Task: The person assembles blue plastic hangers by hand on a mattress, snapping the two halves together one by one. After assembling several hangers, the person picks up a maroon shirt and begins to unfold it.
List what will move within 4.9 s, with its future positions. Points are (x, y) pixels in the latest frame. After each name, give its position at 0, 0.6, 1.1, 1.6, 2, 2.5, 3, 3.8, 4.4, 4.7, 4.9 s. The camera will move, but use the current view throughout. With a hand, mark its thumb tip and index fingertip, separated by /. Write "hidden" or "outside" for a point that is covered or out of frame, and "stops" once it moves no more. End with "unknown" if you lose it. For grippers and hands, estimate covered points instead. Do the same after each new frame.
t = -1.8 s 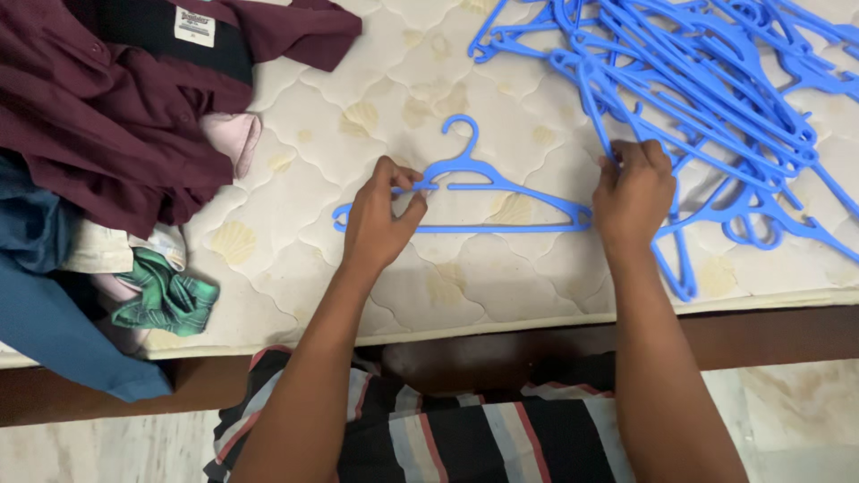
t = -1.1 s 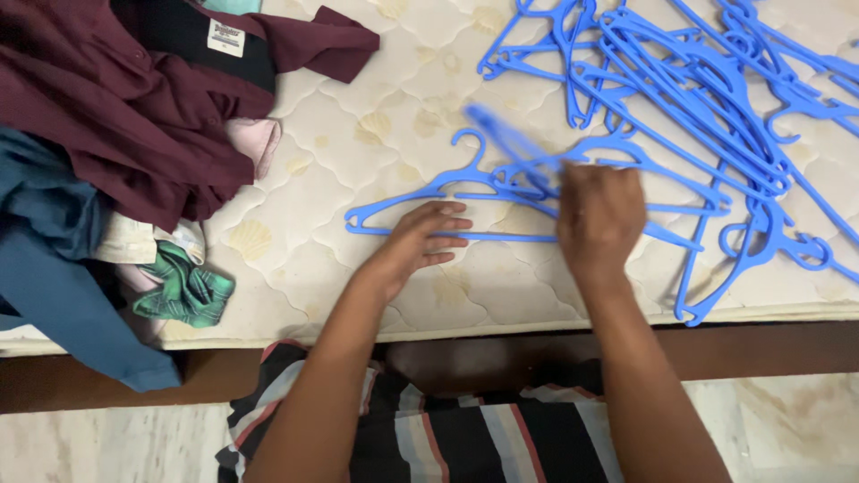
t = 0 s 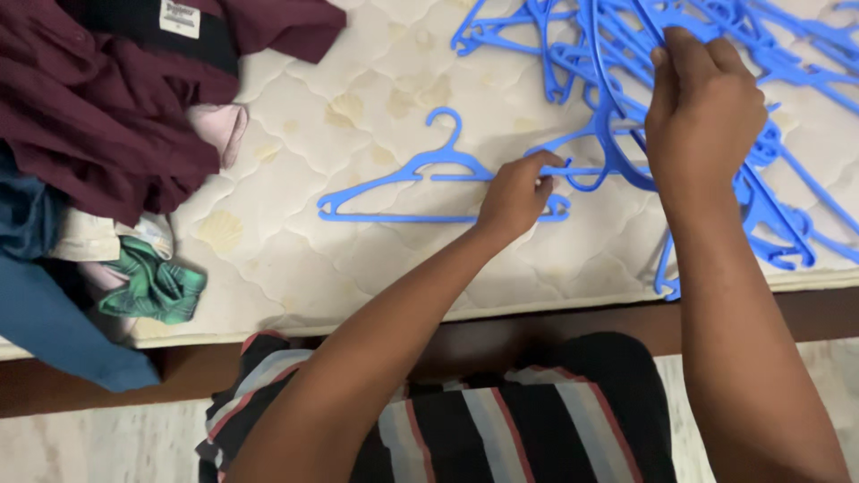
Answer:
blue plastic hanger: (631, 81) (633, 150) (477, 174) (467, 180) (463, 182) (457, 185) (458, 189) (457, 185) (457, 184) (455, 187) (453, 190)
blue plastic hanger: (624, 150) (641, 132) (606, 135) (606, 135) (606, 135) (606, 135) (606, 135) (615, 134) (568, 122) (493, 148) (475, 156)
left hand: (557, 182)/(562, 160) (538, 127)/(541, 100) (342, 169)/(370, 162) (405, 227)/(396, 175) (395, 223)/(395, 196) (396, 225)/(397, 169) (400, 235)/(396, 171) (396, 233)/(392, 175) (394, 230)/(392, 174) (396, 233)/(391, 176) (401, 230)/(359, 162)
right hand: (668, 58)/(671, 40) (625, 158)/(607, 115) (454, 226)/(424, 206) (447, 227)/(413, 211) (446, 214)/(435, 202) (508, 194)/(517, 168) (518, 187)/(514, 172) (604, 181)/(599, 158) (562, 158)/(556, 145) (501, 192)/(485, 179) (485, 200)/(470, 188)

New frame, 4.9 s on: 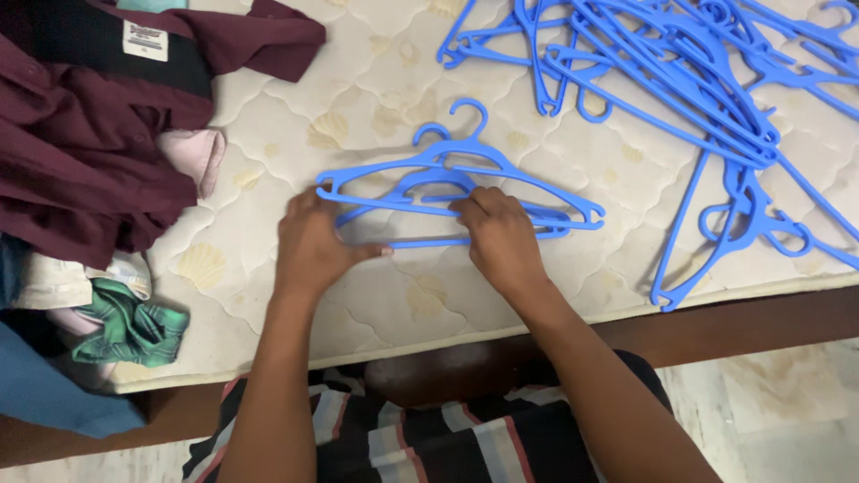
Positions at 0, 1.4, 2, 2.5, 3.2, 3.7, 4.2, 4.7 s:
blue plastic hanger: (460, 181) (438, 204) (438, 203) (438, 201) (437, 203) (437, 204) (439, 203) (430, 213)
left hand: (384, 253)/(338, 183) (392, 256)/(389, 169) (388, 256)/(391, 171) (386, 254)/(390, 171) (386, 254)/(391, 174) (385, 254)/(392, 174) (384, 256)/(391, 175) (404, 250)/(394, 172)
right hand: (471, 222)/(455, 210) (446, 244)/(433, 235) (438, 245)/(434, 239) (472, 246)/(487, 161) (479, 250)/(485, 168) (479, 249)/(485, 170) (544, 183)/(576, 143) (675, 236)/(695, 218)

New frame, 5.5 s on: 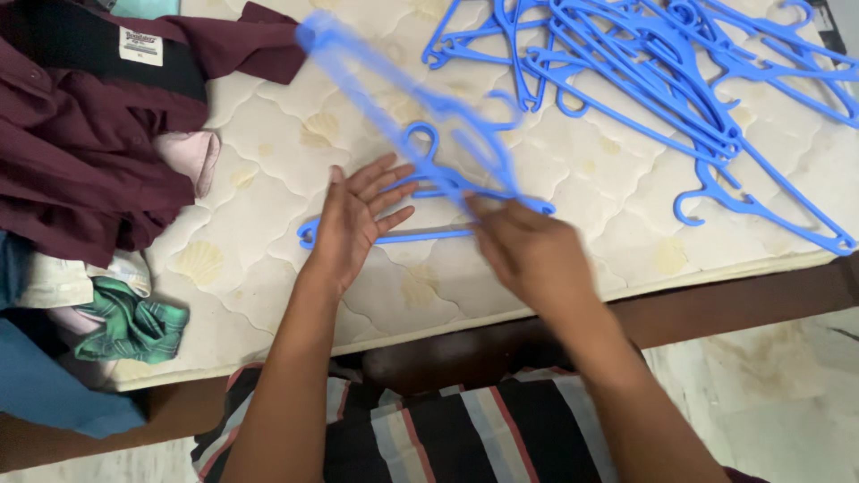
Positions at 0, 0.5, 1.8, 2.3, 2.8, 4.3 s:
blue plastic hanger: (429, 134) (393, 168) (424, 194) (429, 202) stops
left hand: (334, 164)/(391, 158) (322, 171)/(335, 158) (358, 250)/(342, 206) (378, 268)/(366, 197) (388, 255)/(374, 191) (574, 202)/(588, 175)
right hand: (477, 230)/(467, 196) (446, 233)/(441, 200) (494, 235)/(497, 182) (495, 237)/(498, 186) (493, 240)/(497, 187) (736, 215)/(744, 186)

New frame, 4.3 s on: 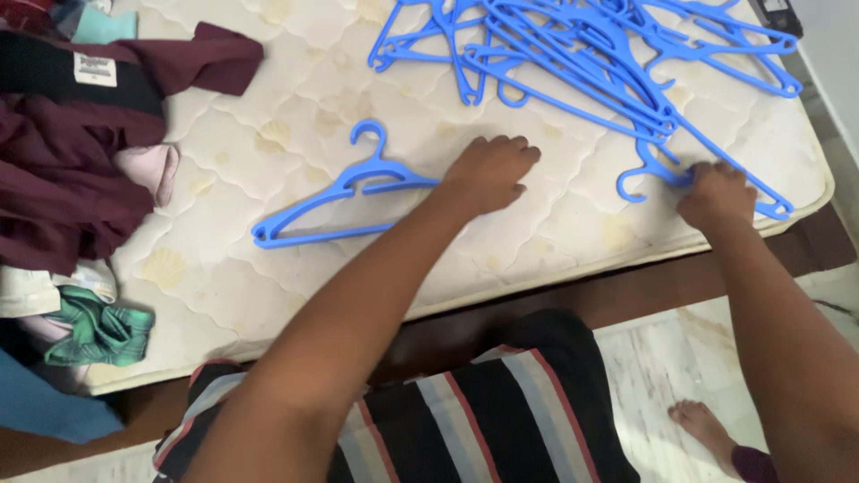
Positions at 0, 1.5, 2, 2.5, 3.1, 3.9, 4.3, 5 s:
blue plastic hanger: (698, 154) (417, 185) (375, 179) (381, 178) (381, 191) stops
left hand: (517, 191)/(528, 165) (340, 231)/(350, 200) (282, 203)/(274, 193) (301, 236)/(277, 195) (304, 250)/(285, 212) (304, 252)/(287, 213) (302, 253)/(287, 216) (328, 224)/(284, 168)
right hand: (684, 199)/(690, 171) (510, 150)/(536, 115) (504, 172)/(505, 160) (489, 181)/(493, 169) (481, 191)/(485, 178) (480, 199)/(484, 184) (480, 200)/(482, 185) (494, 179)/(514, 148)

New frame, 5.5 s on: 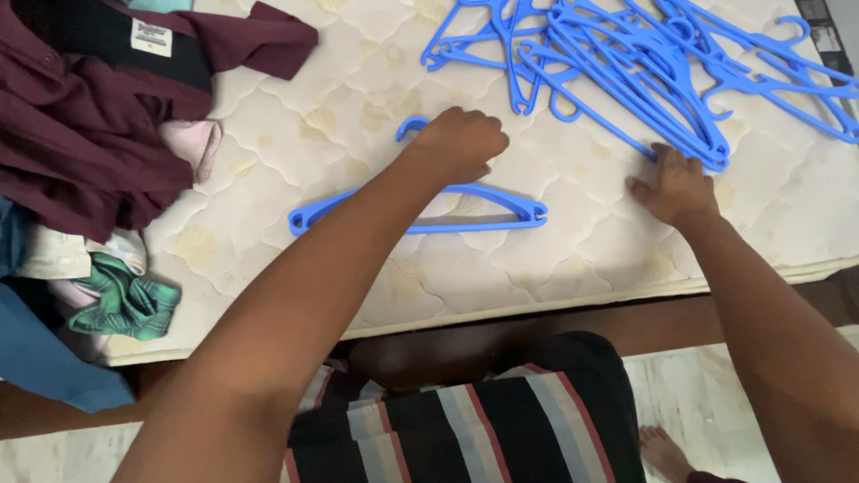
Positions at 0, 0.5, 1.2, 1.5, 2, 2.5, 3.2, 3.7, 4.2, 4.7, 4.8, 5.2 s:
blue plastic hanger: (620, 97) (612, 133) (591, 120) (612, 115) (599, 129) (378, 172) (408, 187) (411, 195) (411, 203) stops
left hand: (483, 171)/(487, 155) (507, 197)/(509, 180) (420, 227)/(427, 218) (412, 226)/(418, 219) (404, 221)/(413, 216) (279, 177)/(281, 160) (326, 234)/(296, 190) (328, 243)/(310, 208) (328, 248)/(311, 217) stops
right hand: (632, 185)/(657, 148) (613, 184)/(629, 203) (622, 178)/(604, 214) (649, 168)/(625, 196) (627, 183)/(604, 205) (462, 229)/(463, 220) (489, 229)/(492, 213) (486, 234)/(496, 186) (484, 238)/(493, 189) stops

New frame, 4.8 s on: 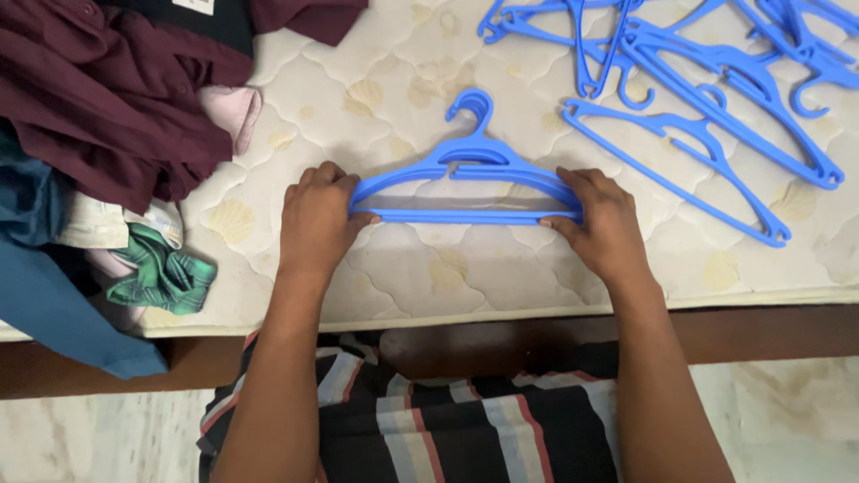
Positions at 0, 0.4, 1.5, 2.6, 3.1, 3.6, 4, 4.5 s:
blue plastic hanger: (467, 189) (467, 186) (468, 187) (462, 187) (452, 186) stops
blue plastic hanger: (468, 180) (468, 178) (470, 181) (462, 183) (452, 182) stops
left hand: (374, 222)/(359, 185) (374, 221)/(359, 184) (397, 227)/(387, 150) (393, 226)/(408, 159) (386, 225)/(397, 157) (376, 226)/(388, 157) (418, 231)/(414, 146) (550, 246)/(578, 229)
right hand: (540, 221)/(559, 170) (538, 224)/(558, 172) (531, 233)/(557, 165) (540, 235)/(547, 168) (531, 233)/(539, 164) (524, 233)/(532, 157) (645, 182)/(688, 142) (728, 242)/(733, 251)

